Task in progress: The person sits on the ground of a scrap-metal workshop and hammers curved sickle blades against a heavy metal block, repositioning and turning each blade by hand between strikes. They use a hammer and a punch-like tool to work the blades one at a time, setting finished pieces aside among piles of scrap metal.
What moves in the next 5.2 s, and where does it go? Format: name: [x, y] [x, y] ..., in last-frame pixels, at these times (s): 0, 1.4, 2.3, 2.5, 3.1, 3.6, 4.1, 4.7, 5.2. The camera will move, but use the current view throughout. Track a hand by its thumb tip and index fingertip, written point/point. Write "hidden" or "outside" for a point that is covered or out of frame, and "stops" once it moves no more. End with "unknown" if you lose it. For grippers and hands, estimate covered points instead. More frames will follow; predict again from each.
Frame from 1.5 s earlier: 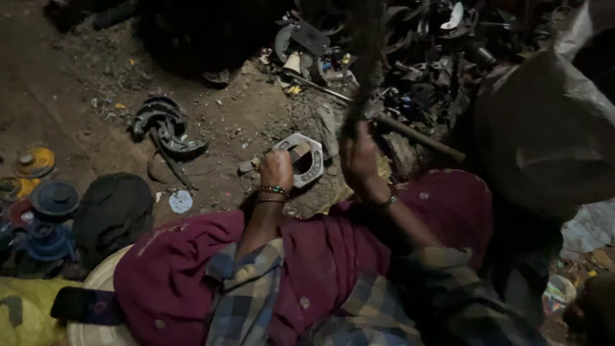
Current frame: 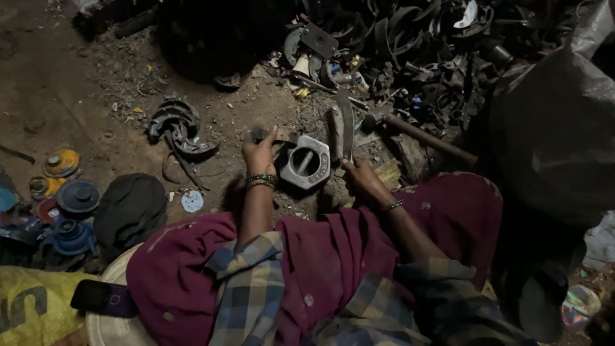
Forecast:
curved sickle blade: [346, 125] [298, 129] [400, 92] [306, 132] [317, 130] [318, 139] [326, 146] [306, 134] [399, 119]
curved metal piece (brake shoe): [269, 140] [281, 145] [288, 146] [285, 145] [287, 143] [286, 144] [291, 147] [287, 148] [286, 145]
left hand: [277, 128]/[264, 123] [274, 129]/[275, 149] [283, 132]/[283, 157] [279, 130]/[281, 150] [278, 127]/[279, 153] [278, 128]/[279, 157] [285, 129]/[278, 137] [278, 128]/[281, 158] [274, 126]/[276, 154]
right hand: [343, 161]/[344, 170] [329, 178]/[331, 171] [347, 171]/[349, 160] [333, 177]/[334, 171] [331, 178]/[338, 174] [333, 175]/[340, 171] [340, 171]/[340, 167] [336, 177]/[337, 170] [344, 163]/[349, 149]

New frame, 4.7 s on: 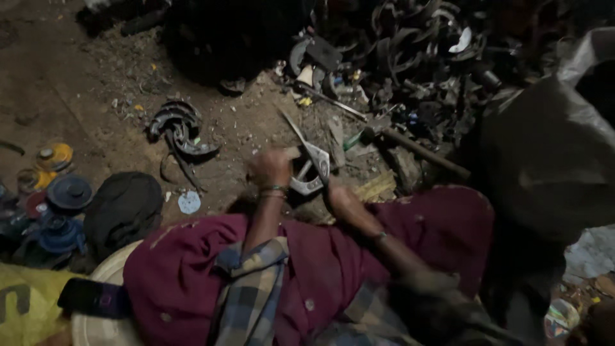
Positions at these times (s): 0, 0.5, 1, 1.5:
curved sickle blade: [304, 143] [396, 133] [457, 134] [399, 122]
right hand: [331, 187]/[332, 180] [341, 173]/[347, 160] [341, 172]/[346, 158] [334, 176]/[340, 168]

